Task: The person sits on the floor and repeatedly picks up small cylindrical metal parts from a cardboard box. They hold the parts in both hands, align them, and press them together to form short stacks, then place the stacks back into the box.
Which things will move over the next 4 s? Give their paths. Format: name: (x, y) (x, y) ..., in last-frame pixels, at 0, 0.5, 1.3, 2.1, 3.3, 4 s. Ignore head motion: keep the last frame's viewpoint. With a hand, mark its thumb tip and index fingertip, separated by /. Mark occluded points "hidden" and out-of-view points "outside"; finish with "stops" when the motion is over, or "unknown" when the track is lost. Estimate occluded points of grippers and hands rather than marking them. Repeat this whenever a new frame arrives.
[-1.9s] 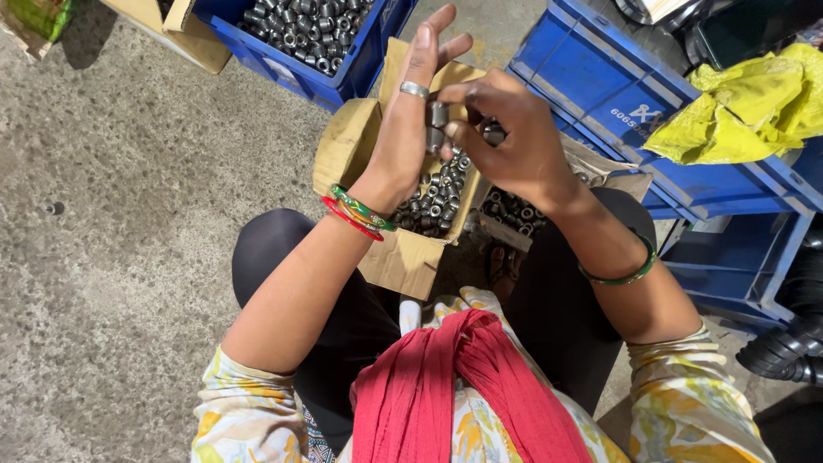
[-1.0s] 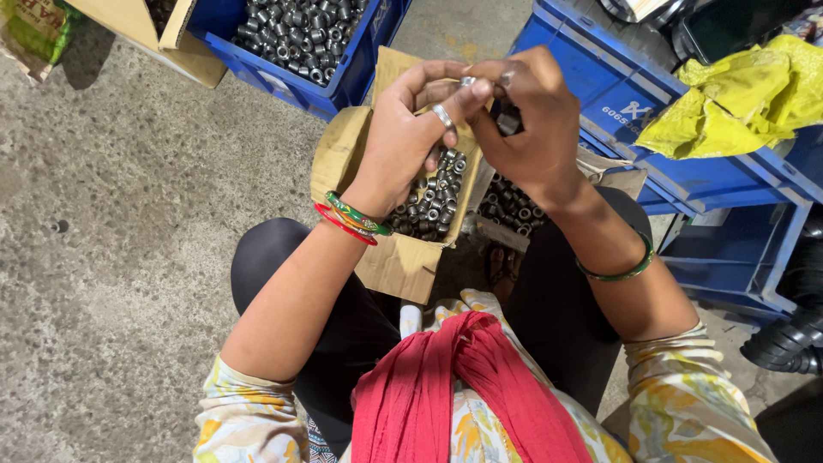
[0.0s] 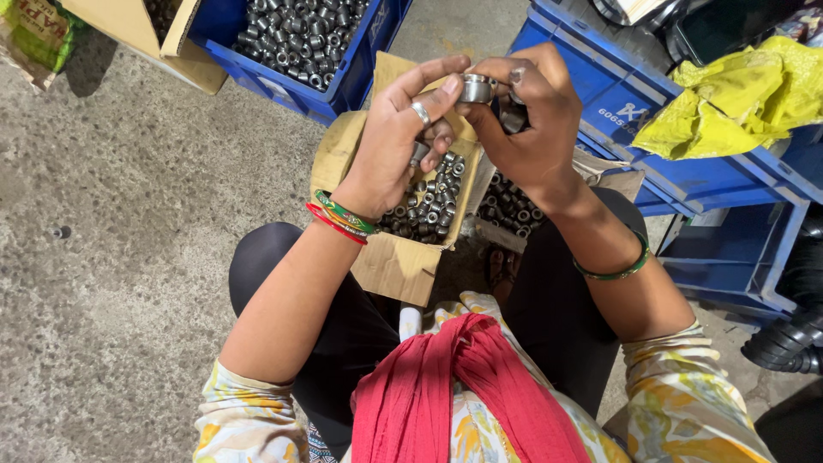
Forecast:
cylindrical steel part: (419, 152) (420, 153) (420, 156) (424, 157) (410, 95) (456, 86)
small bunch of steel parts: (512, 114) (509, 120) (514, 120) (513, 121) hidden (491, 108)
left hand: (453, 83)/(468, 65) (466, 99)/(466, 64) (455, 87)/(470, 62) (458, 86)/(464, 41) (371, 61)/(415, 47) (436, 91)/(436, 36)
right hand: (463, 95)/(479, 75) (465, 101)/(477, 77) (466, 98)/(481, 74) (461, 102)/(479, 74) (443, 106)/(422, 95) (464, 102)/(461, 66)

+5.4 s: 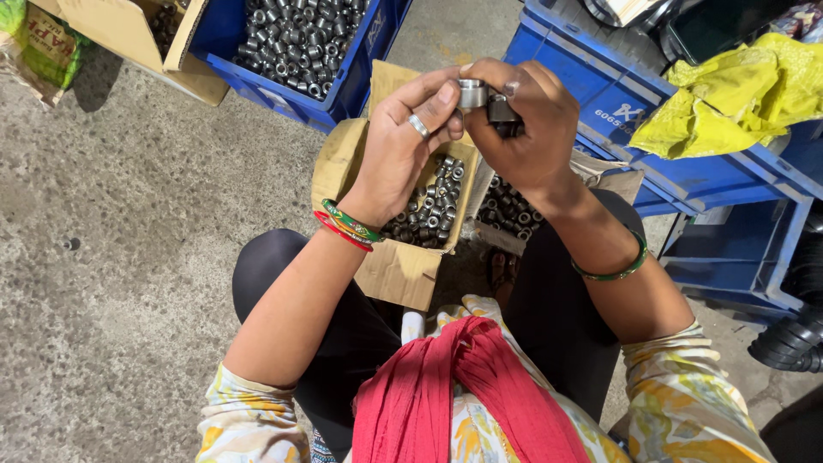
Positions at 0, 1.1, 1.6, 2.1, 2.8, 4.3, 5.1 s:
cylindrical steel part: (472, 94) (469, 92) (467, 94) (465, 93) (492, 73) hidden hidden
small bunch of steel parts: (504, 114) (500, 114) (498, 115) (497, 112) (527, 91) (450, 132) hidden
left hand: (447, 92)/(470, 75) (446, 92)/(456, 65) (444, 90)/(452, 54) (451, 97)/(450, 55) (488, 174)/(495, 175) outside (237, 25)/(278, 9)
right hand: (471, 94)/(473, 74) (466, 93)/(468, 74) (461, 94)/(468, 74) (464, 95)/(468, 72) (494, 85)/(499, 64) (410, 120)/(416, 137) (382, 226)/(362, 204)

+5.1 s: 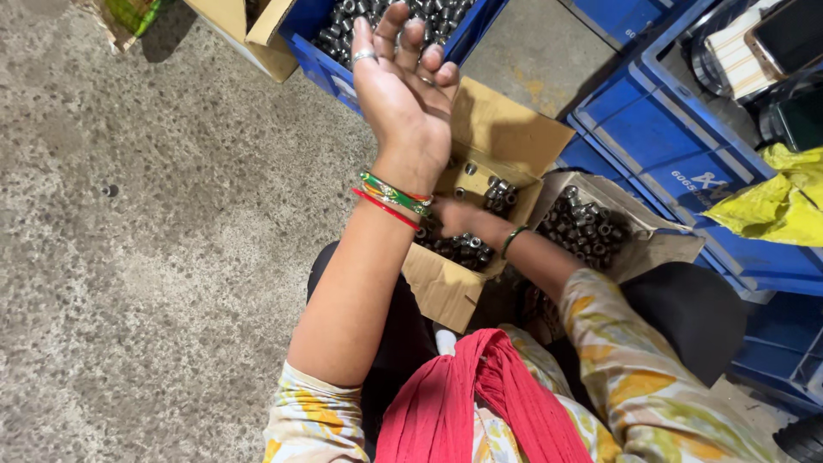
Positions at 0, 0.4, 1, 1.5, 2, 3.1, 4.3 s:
left hand: (357, 23)/(401, 16) (378, 25)/(434, 23) (358, 26)/(416, 26) (376, 25)/(430, 26) (366, 25)/(418, 31) (398, 29)/(439, 39) (463, 94)/(507, 88)
right hand: (424, 236)/(408, 209) (425, 250)/(417, 229) (449, 257)/(400, 227) (440, 259)/(399, 244) (418, 236)/(395, 236) (419, 232)/(405, 221) (503, 115)/(494, 86)

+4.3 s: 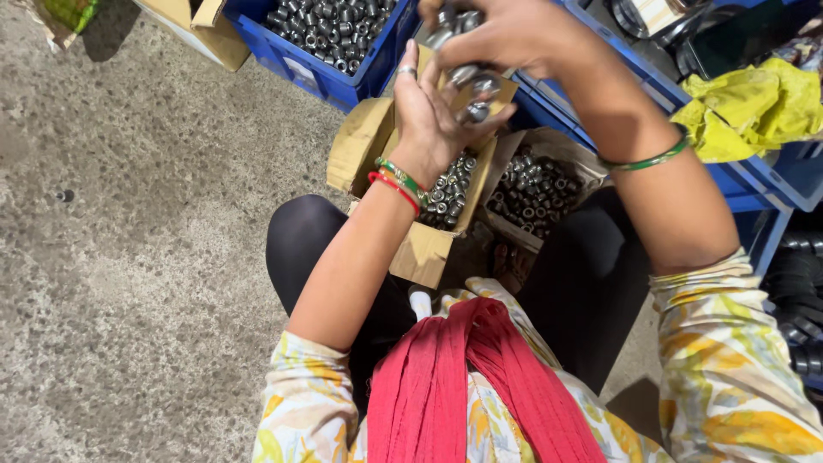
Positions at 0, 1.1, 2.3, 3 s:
large handful of steel parts: (465, 67) (458, 83) (462, 83) (478, 55)
left hand: (408, 51)/(449, 44) (431, 33)/(475, 21) (436, 12)/(458, 30) (439, 6)/outside
right hand: (444, 63)/(433, 36) (520, 33)/(474, 54) (482, 67)/(462, 83) (588, 7)/(575, 11)

